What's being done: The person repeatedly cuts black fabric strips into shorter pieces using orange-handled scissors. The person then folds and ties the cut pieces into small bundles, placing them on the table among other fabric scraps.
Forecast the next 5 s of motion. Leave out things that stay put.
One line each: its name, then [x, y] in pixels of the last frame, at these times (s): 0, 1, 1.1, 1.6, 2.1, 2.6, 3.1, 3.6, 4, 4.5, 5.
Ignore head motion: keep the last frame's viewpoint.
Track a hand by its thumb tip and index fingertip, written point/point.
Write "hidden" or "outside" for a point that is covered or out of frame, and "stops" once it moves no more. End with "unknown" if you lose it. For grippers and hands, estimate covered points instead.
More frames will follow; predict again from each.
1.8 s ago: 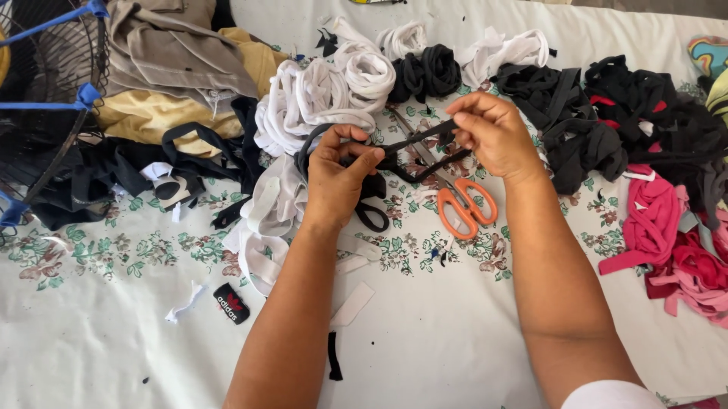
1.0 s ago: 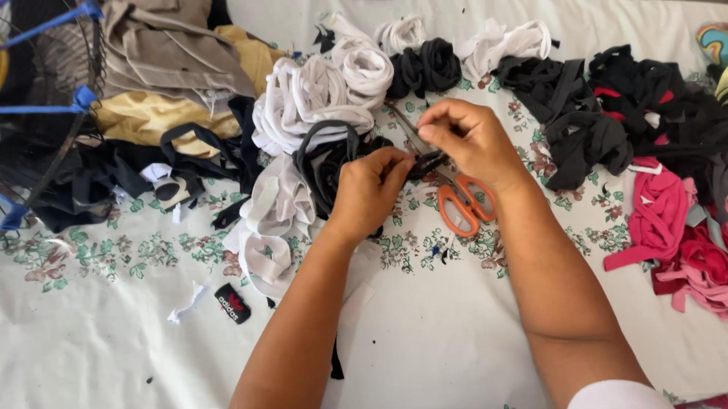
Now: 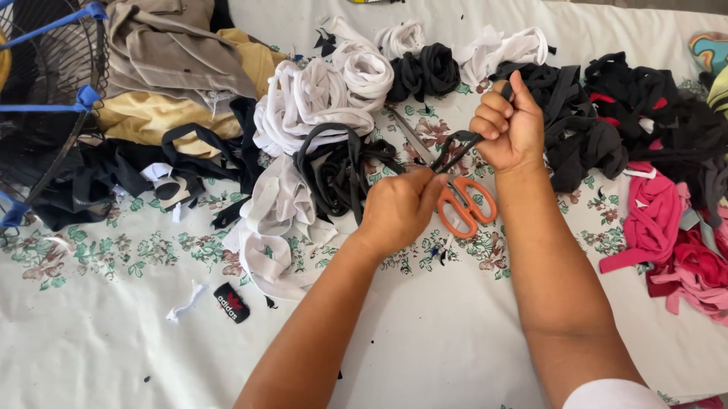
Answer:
narrow black fabric strip: [370, 161] [342, 150] [343, 151] [392, 145] [382, 138] [397, 155] [414, 138] [445, 134] [419, 151] [458, 127] [426, 141]
left hand: [444, 181]/[426, 193] [254, 122]/[263, 108] [277, 120]/[285, 100] [384, 148]/[382, 141] [382, 148]/[385, 130] [397, 154]/[402, 143] [401, 159]/[408, 149] [403, 163]/[400, 151] [393, 153]/[392, 127] [404, 172]/[403, 165] [380, 149]/[378, 142]
right hand: [517, 71]/[506, 89] [516, 78]/[508, 79] [477, 92]/[488, 79] [465, 95]/[458, 93] [396, 142]/[399, 155] [420, 122]/[407, 138] [468, 75]/[428, 88] [534, 64]/[518, 47] [449, 118]/[438, 143] [528, 66]/[519, 42] [428, 146]/[412, 131]

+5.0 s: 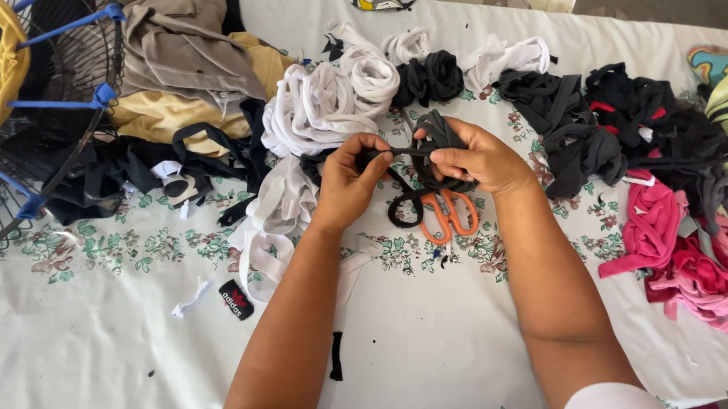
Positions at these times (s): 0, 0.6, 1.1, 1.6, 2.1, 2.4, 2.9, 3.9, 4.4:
narrow black fabric strip: [435, 150] [461, 137] [427, 149] [386, 160] [388, 162] [359, 146] [382, 177] [393, 146] [346, 146]
left hand: [389, 156]/[388, 149] [366, 144]/[337, 109] [412, 184]/[420, 167] [372, 147]/[382, 109] [400, 158]/[383, 117] [342, 138]/[378, 96] [393, 176]/[418, 186] [389, 160]/[392, 129] [294, 133]/[342, 104]
right hand: [436, 155]/[421, 139] [490, 97]/[476, 92] [429, 161]/[420, 153] [406, 151]/[396, 142] [402, 180]/[392, 172] [428, 140]/[426, 148] [430, 136]/[431, 146] [420, 175]/[410, 184] [396, 191]/[384, 207]

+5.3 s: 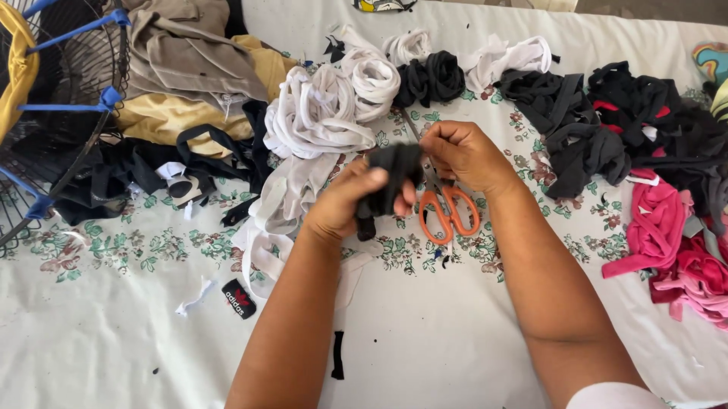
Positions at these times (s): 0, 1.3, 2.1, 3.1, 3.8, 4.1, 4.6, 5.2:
narrow black fabric strip: [390, 176] [392, 146] [479, 109] stops
wide black fabric strip: [586, 157] [586, 157] [586, 157] [594, 153] [432, 161] [418, 149] [426, 172] [407, 182]
left hand: [401, 182]/[419, 179] [364, 137]/[379, 135] [368, 141]/[380, 134] [384, 158]/[381, 143] [340, 137]/[345, 139] [309, 137]/[313, 145] [395, 168]/[403, 159] [349, 139]/[353, 143]
right hand: [424, 142]/[427, 156] [408, 135]/[392, 124] [493, 101]/[497, 95] [562, 189]/[572, 182] [429, 174]/[435, 154] [487, 132]/[491, 130] [431, 169]/[429, 158] [457, 155]/[456, 169]

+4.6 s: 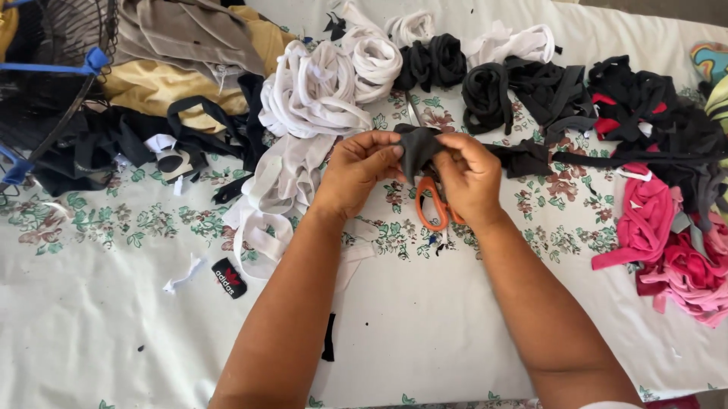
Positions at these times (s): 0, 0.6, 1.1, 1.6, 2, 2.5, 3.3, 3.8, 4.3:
wide black fabric strip: [438, 151] [418, 160] [424, 124] [417, 161] [369, 139] [377, 143] [383, 153] [358, 144] [453, 149]
left hand: [398, 151]/[406, 141] [352, 118]/[356, 122] [295, 106]/[294, 113] [365, 144]/[375, 134] [259, 120]/[248, 107] [317, 121]/[306, 97] [302, 136]/[338, 140] [235, 126]/[309, 118] [412, 147]/[424, 166]
right hand: [434, 153]/[432, 141] [462, 140]/[459, 154] [544, 105]/[552, 84] [436, 158]/[439, 132] [526, 109]/[516, 110] [515, 116]/[514, 100] [518, 121]/[530, 100] [485, 121]/[473, 131] [418, 166]/[426, 126]

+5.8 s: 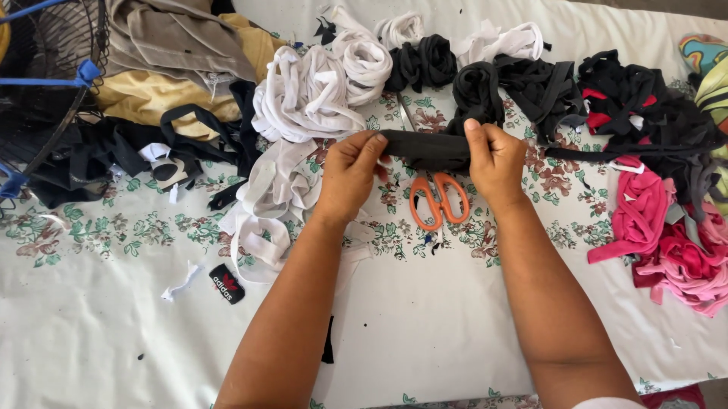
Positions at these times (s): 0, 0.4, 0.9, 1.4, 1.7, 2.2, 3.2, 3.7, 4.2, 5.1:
wide black fabric strip: [430, 149] [451, 145] [454, 133] [456, 126] [467, 112] [448, 129] [467, 136] [431, 149] [430, 159] [477, 139]
left hand: [381, 138]/[394, 145] [402, 144]/[401, 166] [457, 172]/[453, 201] [447, 175]/[436, 172] [427, 168]/[415, 112] [374, 118]/[394, 122] [472, 211]/[446, 233] [435, 162]/[407, 128] [399, 170]/[414, 176] [506, 270]/[497, 285]
right hand: [469, 123]/[472, 147] [491, 109]/[485, 120] [494, 94]/[495, 86] [501, 86]/[515, 67] [420, 120]/[413, 100] [467, 100]/[467, 121] [503, 98]/[510, 83] [442, 102]/[440, 88] [453, 101]/[442, 90] [504, 90]/[502, 83]

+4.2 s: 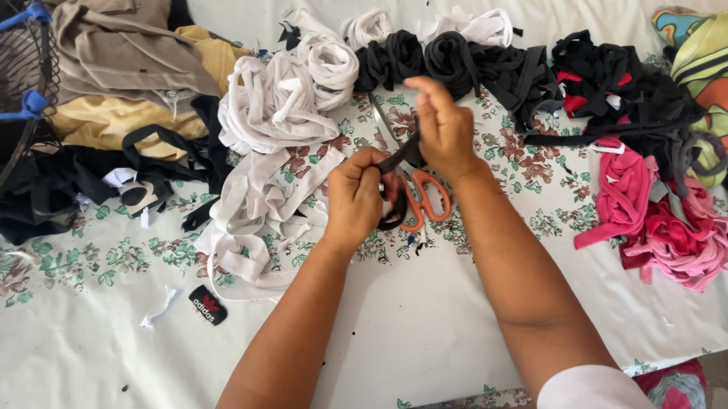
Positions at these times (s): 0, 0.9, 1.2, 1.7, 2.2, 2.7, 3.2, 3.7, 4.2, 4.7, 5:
wide black fabric strip: [404, 157] [450, 131] [448, 131] [448, 125] [401, 152] [426, 140] [449, 157] [457, 161] [457, 145] [398, 151] [401, 159]
left hand: [373, 171]/[389, 175] [486, 266]/[478, 282] [484, 267]/[472, 288] [394, 164]/[381, 133] [398, 166]/[390, 146] [344, 137]/[355, 186] [432, 175]/[416, 214] [435, 185]/[422, 218] [406, 167]/[399, 199] [409, 170]/[370, 116] [409, 164]/[399, 168]
right hand: [421, 94]/[409, 84] [475, 77]/[472, 70] [476, 77]/[473, 70] [486, 71]/[492, 57] [408, 110]/[400, 86] [462, 74]/[456, 72] [473, 80]/[475, 64] [479, 72]/[483, 55] [496, 64]/[507, 48] [393, 107]/[387, 88] [404, 101]/[397, 77]

